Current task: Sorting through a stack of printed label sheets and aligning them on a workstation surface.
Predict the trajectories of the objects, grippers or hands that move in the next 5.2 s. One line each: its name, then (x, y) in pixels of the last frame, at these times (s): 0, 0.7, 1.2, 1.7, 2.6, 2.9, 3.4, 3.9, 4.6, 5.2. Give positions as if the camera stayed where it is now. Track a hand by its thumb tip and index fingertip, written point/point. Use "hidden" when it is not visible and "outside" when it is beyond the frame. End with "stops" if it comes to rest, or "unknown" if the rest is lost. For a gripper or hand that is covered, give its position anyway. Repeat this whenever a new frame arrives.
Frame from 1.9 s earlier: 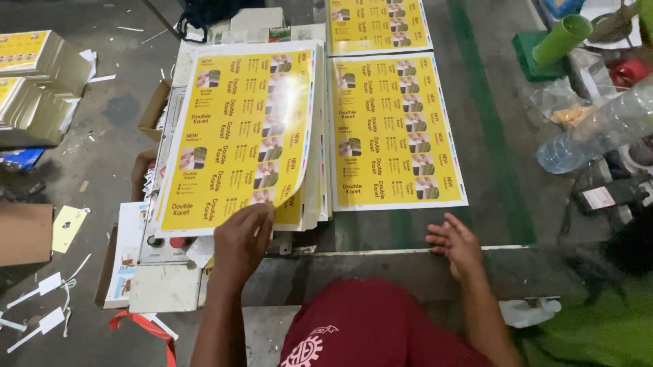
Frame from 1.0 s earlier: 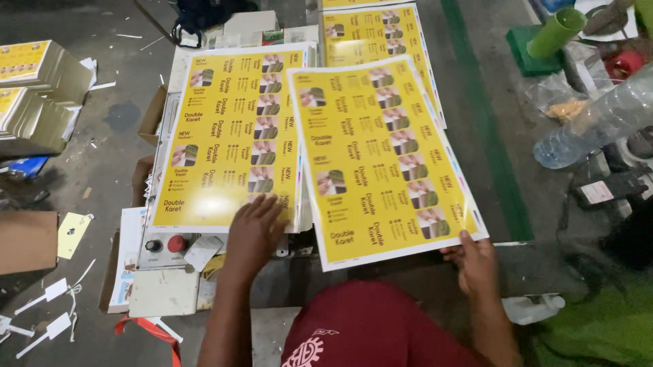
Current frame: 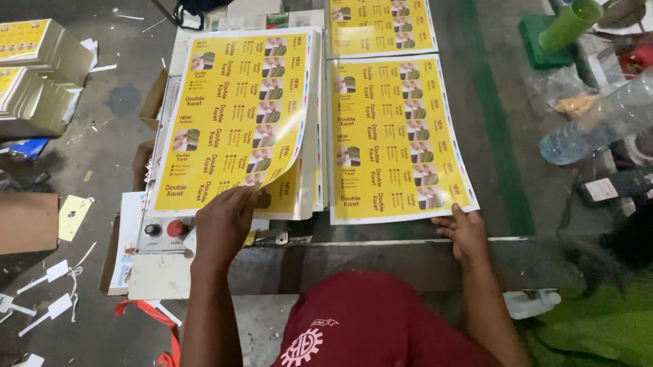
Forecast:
yellow label sheet: (396, 138) (377, 41) (377, 41) (377, 41) (377, 41) (377, 41) hidden hidden hidden hidden
yellow label sheet: (237, 120) (290, 163) (390, 159) (402, 165) (343, 35) stops
yellow label sheet: hidden (191, 133) (191, 133) (231, 118) (246, 132) (281, 164) (370, 154) (389, 165) (333, 23) (333, 23)
yellow label sheet: hidden hidden hidden hidden (163, 144) (163, 144) (163, 144) (220, 118) (216, 139) (289, 166)
left hand: (258, 196)/(256, 197) (381, 249)/(377, 239) (277, 225)/(268, 191) (258, 204)/(258, 201) (315, 209)/(312, 204) (379, 246)/(373, 233) (279, 228)/(268, 195) (253, 209)/(253, 206) (283, 212)/(280, 210) (341, 234)/(340, 216)
right hand: (457, 207)/(456, 205) (386, 232)/(378, 229) (473, 235)/(471, 230) (471, 248)/(467, 243) (399, 230)/(396, 217) (385, 231)/(379, 234) (471, 231)/(469, 230) (481, 250)/(478, 246) (435, 222)/(433, 213) (429, 225)/(424, 217)

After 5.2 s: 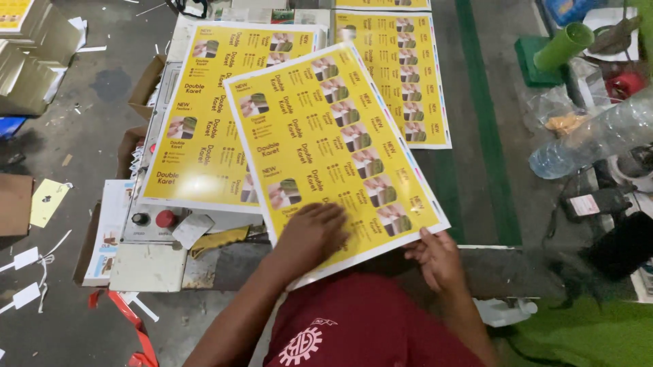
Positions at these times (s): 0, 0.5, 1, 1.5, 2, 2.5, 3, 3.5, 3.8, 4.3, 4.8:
yellow label sheet: (333, 161) (410, 172) (409, 159) (391, 39) (391, 39) (391, 39) (391, 39) (391, 39) (391, 39) (391, 39) hidden
yellow label sheet: (204, 120) (204, 120) (254, 111) (249, 121) (306, 162) (397, 159) (411, 171) (398, 127) stops
yellow label sheet: hidden hidden hidden hidden (194, 123) (194, 123) (239, 109) (239, 119) (276, 152) (335, 165) (407, 172)
left hand: (343, 235)/(344, 217) (274, 218)/(267, 188) (268, 193)/(266, 193) (276, 207)/(277, 206) (378, 252)/(373, 235) (275, 222)/(267, 190) (264, 191)/(262, 190) (265, 194)/(262, 197) (340, 230)/(336, 228) (325, 226)/(326, 211) (269, 219)/(265, 197)
right hand: (425, 232)/(420, 223) (479, 252)/(477, 243) (458, 240)/(457, 239) (441, 229)/(444, 219) (392, 235)/(388, 233) (477, 239)/(476, 239) (477, 252)/(476, 250) (458, 220)/(465, 212) (398, 242)/(394, 226) (430, 237)/(426, 231) (483, 252)/(484, 244)

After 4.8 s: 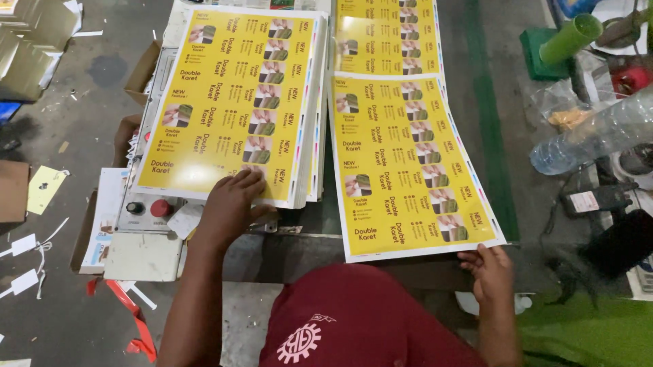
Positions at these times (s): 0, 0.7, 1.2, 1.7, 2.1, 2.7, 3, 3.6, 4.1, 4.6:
yellow label sheet: (408, 165) (391, 139) (372, 9) (372, 9) (372, 9) (372, 9) (372, 9) (372, 9) (372, 9) hidden
yellow label sheet: (231, 104) (232, 106) (260, 129) (320, 146) (380, 152) (409, 165) (390, 141) (362, 70) stops
yellow label sheet: hidden hidden (176, 116) (176, 116) (176, 116) (226, 99) (220, 106) (202, 110) (296, 153) (409, 164)
yellow label sheet: hidden hidden hidden hidden hidden hidden hidden hidden (189, 114) (229, 104)
left hand: (268, 211)/(264, 189) (260, 180)/(257, 181) (320, 211)/(320, 211) (330, 221)/(332, 205) (279, 213)/(275, 185) (264, 182)/(261, 180) (263, 192)/(267, 190) (275, 203)/(278, 197) (359, 245)/(360, 229) (277, 213)/(269, 196)
right hand: (482, 247)/(483, 239) (447, 214)/(446, 210) (409, 231)/(405, 218) (420, 225)/(415, 218) (468, 231)/(468, 222) (482, 250)/(482, 242) (454, 220)/(454, 215) (412, 222)/(411, 211) (414, 230)/(412, 224) (486, 256)/(483, 248)

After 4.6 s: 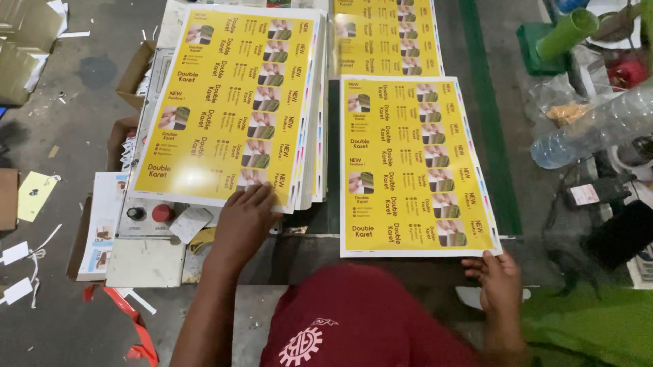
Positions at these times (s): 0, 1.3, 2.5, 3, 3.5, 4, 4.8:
yellow label sheet: (413, 165) (380, 9) (380, 9) (380, 9) (380, 9) hidden hidden
yellow label sheet: (231, 107) (273, 128) (392, 157) (395, 10) stops
yellow label sheet: hidden (174, 124) (229, 107) (229, 107) (296, 152) (361, 153) (397, 137)
yellow label sheet: hidden hidden hidden hidden (192, 116) (192, 116) (224, 114)
left hand: (279, 216)/(271, 199) (347, 223)/(353, 209) (275, 206)/(274, 201) (253, 195)/(255, 190) (373, 236)/(368, 233) (299, 205)/(298, 189) (269, 195)/(267, 195)
right hand: (486, 254)/(484, 246) (386, 230)/(378, 215) (463, 230)/(463, 222) (458, 195)/(460, 189) (377, 235)/(372, 226) (456, 222)/(454, 218) (465, 211)/(464, 205)

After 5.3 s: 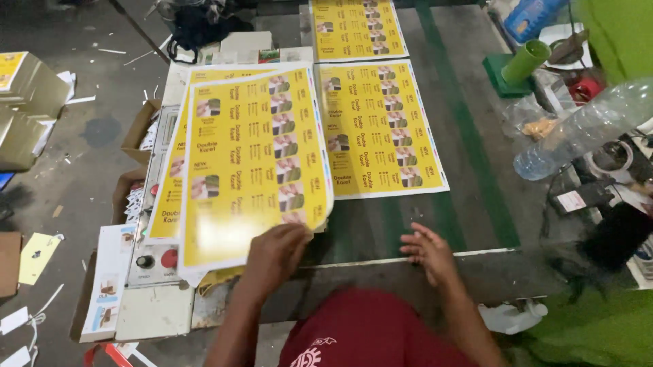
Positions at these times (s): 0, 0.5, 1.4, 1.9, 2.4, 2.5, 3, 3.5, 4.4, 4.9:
yellow label sheet: (255, 165) (450, 149) (501, 149) (389, 63) (389, 63) (389, 63) (389, 63) (389, 63) (389, 63) hidden
yellow label sheet: hidden (228, 145) (271, 129) (270, 129) (326, 181) (332, 180) (391, 171) (399, 177) (372, 55) (372, 55)
yellow label sheet: hidden hidden hidden hidden (258, 140) (258, 140) (258, 140) (262, 137) (310, 183) (372, 172)
left hand: (305, 240)/(307, 236) (385, 258)/(384, 238) (286, 204)/(285, 209) (284, 203)/(284, 204) (395, 252)/(390, 251) (396, 261)/(389, 251) (289, 238)/(278, 205) (275, 213)/(274, 211) (389, 255)/(383, 252) (285, 232)/(281, 209)
right hand: (418, 234)/(415, 225) (411, 238)/(402, 241) (458, 247)/(455, 245) (446, 202)/(448, 197) (393, 253)/(384, 244) (395, 244)/(392, 241) (472, 239)/(470, 237) (473, 247)/(470, 246) (394, 252)/(383, 252) (468, 235)/(465, 231)

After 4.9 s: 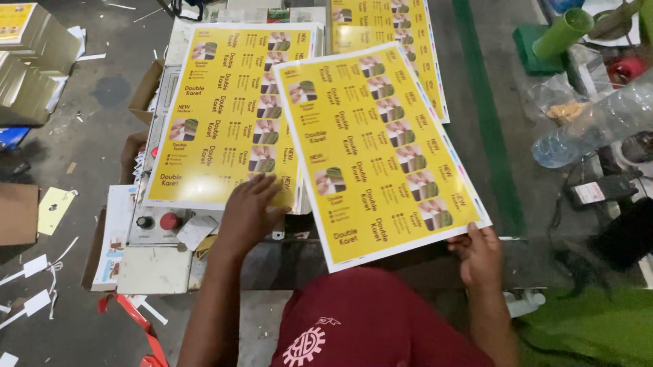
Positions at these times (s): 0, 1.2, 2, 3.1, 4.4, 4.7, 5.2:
yellow label sheet: (377, 155) (399, 122) (395, 51) (395, 51) hidden hidden hidden
yellow label sheet: (230, 117) (261, 124) (340, 158) (402, 143) (380, 39) stops
yellow label sheet: hidden hidden (207, 124) (243, 109) (365, 155) (405, 158) (398, 149)
left hand: (285, 211)/(282, 188) (292, 199)/(294, 202) (330, 219)/(333, 205) (269, 183)/(267, 185) (290, 206)/(286, 189) (276, 220)/(274, 195) (276, 193)/(277, 193)
right hand: (473, 226)/(470, 222) (457, 198)/(458, 194) (439, 227)/(435, 219) (463, 222)/(461, 218) (460, 222)/(458, 217) (483, 232)/(482, 226) (462, 230)/(460, 227)

